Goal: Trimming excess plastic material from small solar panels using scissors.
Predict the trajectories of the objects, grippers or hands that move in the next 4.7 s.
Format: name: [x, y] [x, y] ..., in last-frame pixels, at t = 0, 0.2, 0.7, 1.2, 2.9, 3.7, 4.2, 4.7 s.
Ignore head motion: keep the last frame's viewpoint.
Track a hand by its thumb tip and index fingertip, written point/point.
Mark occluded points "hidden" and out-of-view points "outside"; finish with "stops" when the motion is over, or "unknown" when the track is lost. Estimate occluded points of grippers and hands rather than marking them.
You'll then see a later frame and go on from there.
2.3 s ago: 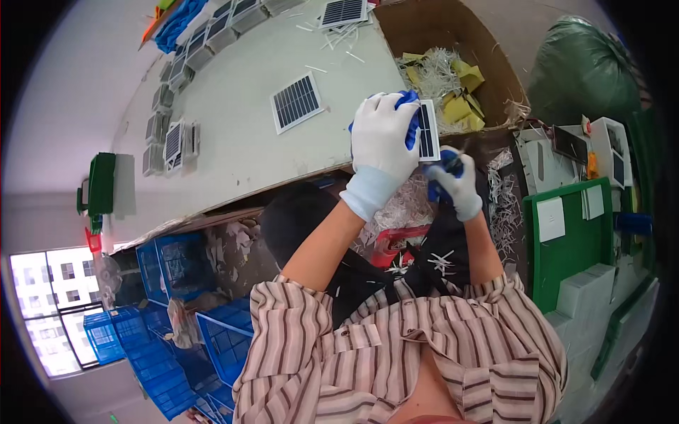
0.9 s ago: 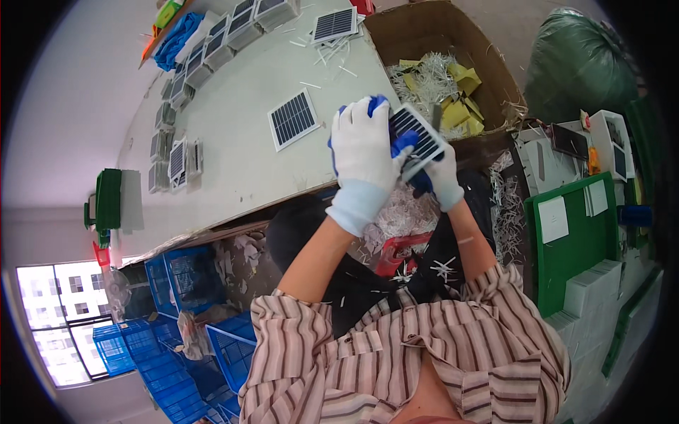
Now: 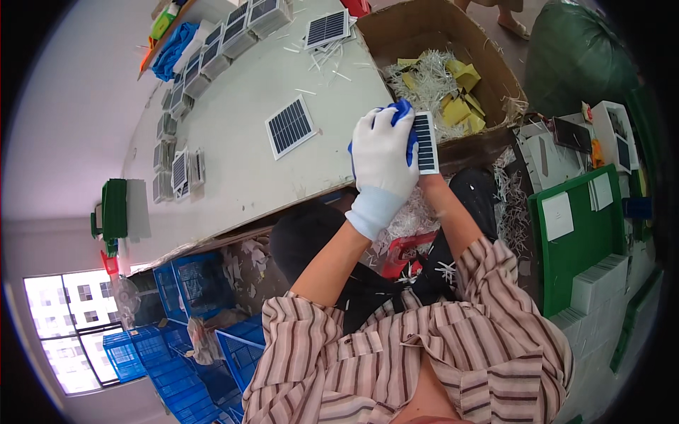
small white-framed solar panel: [420, 143] [423, 143] [412, 163] [395, 224] [412, 217] [420, 240] [415, 253] [421, 258]
black-handled cutting blade: [448, 119] [451, 119] [472, 171] [446, 214] [466, 204] [491, 181] [486, 190] [451, 240]
left hand: [404, 140]/[404, 109] [412, 144]/[412, 114] [410, 168]/[389, 133] [384, 212]/[396, 194] [408, 244]/[405, 213] [416, 240]/[420, 223] [411, 252]/[418, 234] [422, 258]/[428, 240]
right hand: [419, 118]/[398, 111] [437, 121]/[433, 110] [453, 168]/[448, 162] [450, 221]/[456, 224] [481, 224]/[474, 198] [469, 207]/[465, 192] [470, 219]/[473, 216] [460, 249]/[459, 238]

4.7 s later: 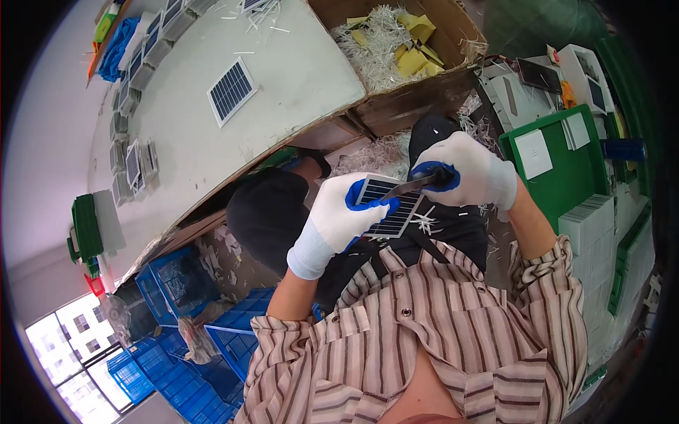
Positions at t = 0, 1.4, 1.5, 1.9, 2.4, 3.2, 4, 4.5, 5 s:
small white-framed solar panel: [388, 208] [395, 181] [394, 179] [397, 176] [389, 176] [386, 192] [388, 197] [392, 180] [439, 178]
black-handled cutting blade: [419, 183] [442, 124] [434, 128] [437, 122] [429, 126] [428, 172] [428, 178] [462, 130] [468, 151]
left hand: [390, 207]/[393, 187] [384, 204]/[389, 170] [384, 202]/[390, 169] [385, 200]/[390, 167] [381, 195]/[385, 163] [380, 204]/[383, 175] [384, 209]/[388, 183] [380, 204]/[382, 170] [393, 184]/[391, 156]
right hand: [431, 192]/[427, 181] [419, 159]/[413, 156] [416, 159]/[410, 154] [417, 153]/[411, 149] [408, 157]/[401, 146] [426, 181]/[419, 165] [424, 189]/[418, 176] [450, 146]/[450, 141] [454, 163]/[459, 142]

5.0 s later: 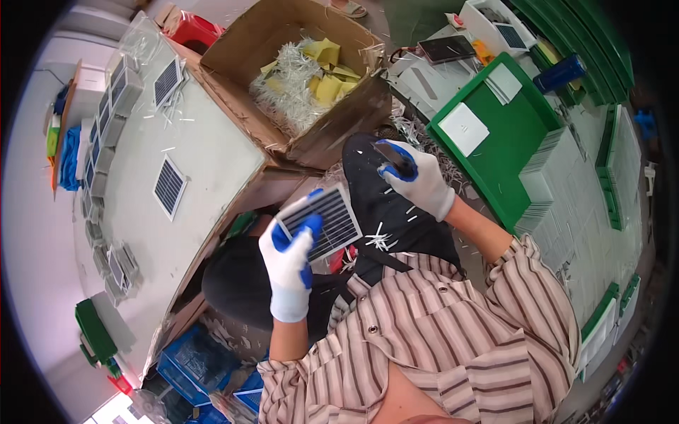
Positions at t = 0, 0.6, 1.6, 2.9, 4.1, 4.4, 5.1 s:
small white-framed solar panel: [319, 224] [466, 126] [468, 130] [461, 130] stops
small white-framed solar panel: [170, 187] [170, 187] [170, 187] [285, 135] [277, 133] stops
black-handled cutting blade: [396, 158] [501, 108] [493, 102] [320, 116] [317, 134] [314, 132] [307, 128]
left hand: [323, 223]/[315, 198] [360, 202]/[390, 203] [349, 219]/[363, 212] [272, 137]/[260, 110] [259, 130]/[246, 107] [266, 137]/[251, 113] [260, 140]/[248, 116]
right hand: [386, 176]/[385, 154] [487, 131]/[491, 128] [479, 107]/[483, 113] [305, 144]/[307, 140] [302, 154]/[307, 125] [281, 122]/[272, 112] [292, 164]/[289, 158]

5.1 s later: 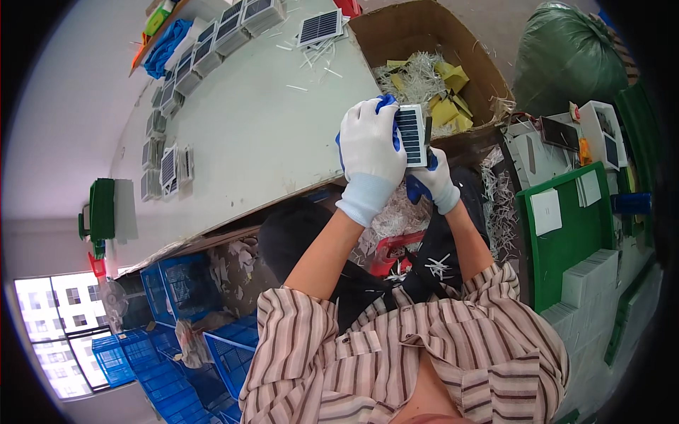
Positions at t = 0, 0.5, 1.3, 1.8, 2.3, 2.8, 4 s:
black-handled cutting blade: [429, 143] [424, 163] [428, 140] [433, 149] [416, 100] [406, 187] hidden
right hand: [402, 167]/[400, 160] [404, 158]/[412, 141] [407, 161]/[405, 158] [395, 153]/[409, 134] [407, 131]/[398, 126] [393, 194]/[396, 187] [396, 117]/[395, 112]

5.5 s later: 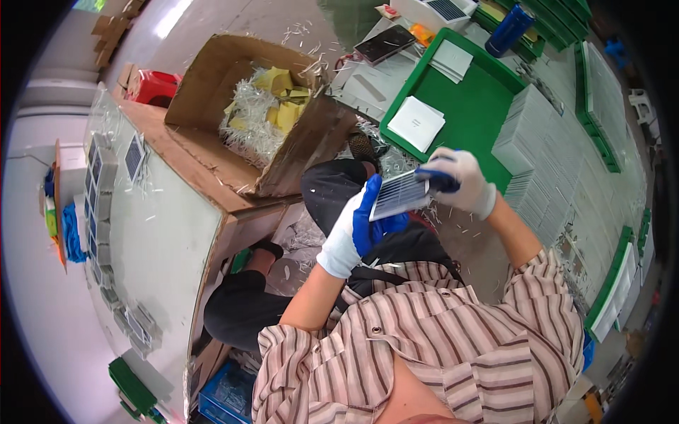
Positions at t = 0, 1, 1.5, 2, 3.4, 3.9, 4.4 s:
small white-framed solar panel: [401, 195] [416, 124] [414, 130] [420, 126] hidden hidden hidden
black-handled cutting blade: [437, 178] [366, 156] [373, 127] [375, 124] [342, 181] [344, 182] [343, 177]
small stack of white-backed panels: [416, 125] [416, 125] [414, 131] [419, 127] [502, 160] [499, 160] [495, 161]
left hand: [383, 193]/[395, 183] [400, 176]/[403, 172] [400, 144]/[399, 144] [403, 141]/[403, 146] [373, 204]/[381, 198] stops
right hand: [434, 193]/[423, 172] [405, 103]/[416, 95] [400, 107]/[416, 112] [417, 132]/[409, 125] [499, 176]/[521, 138] [497, 171]/[523, 137] [500, 177]/[498, 157]

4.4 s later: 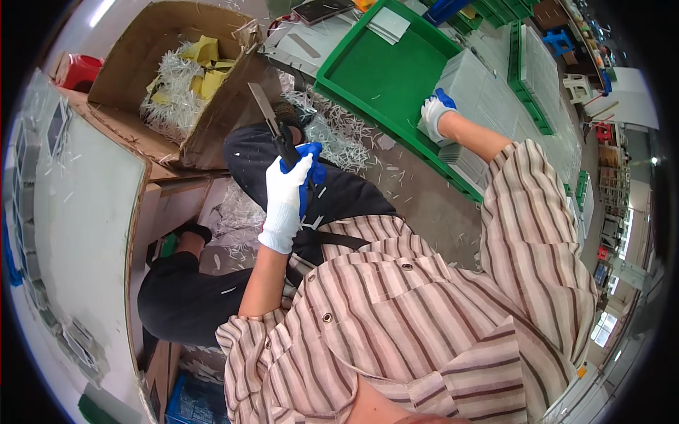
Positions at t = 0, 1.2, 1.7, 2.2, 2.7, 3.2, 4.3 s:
black-handled cutting blade: [277, 129] [270, 147] [271, 182] [255, 162] [242, 145] [245, 132] [270, 99]
left hand: [311, 155]/[317, 150] [307, 173]/[312, 167] [319, 218]/[324, 207] outside outside [98, 232]/[75, 206] [78, 127]/[54, 118]
right hand: [436, 134]/[432, 117] [435, 128]/[455, 88] [290, 196]/[271, 198] [277, 139]/[271, 155] [282, 183]/[282, 192] [251, 145]/[249, 154] [272, 113]/[274, 117]

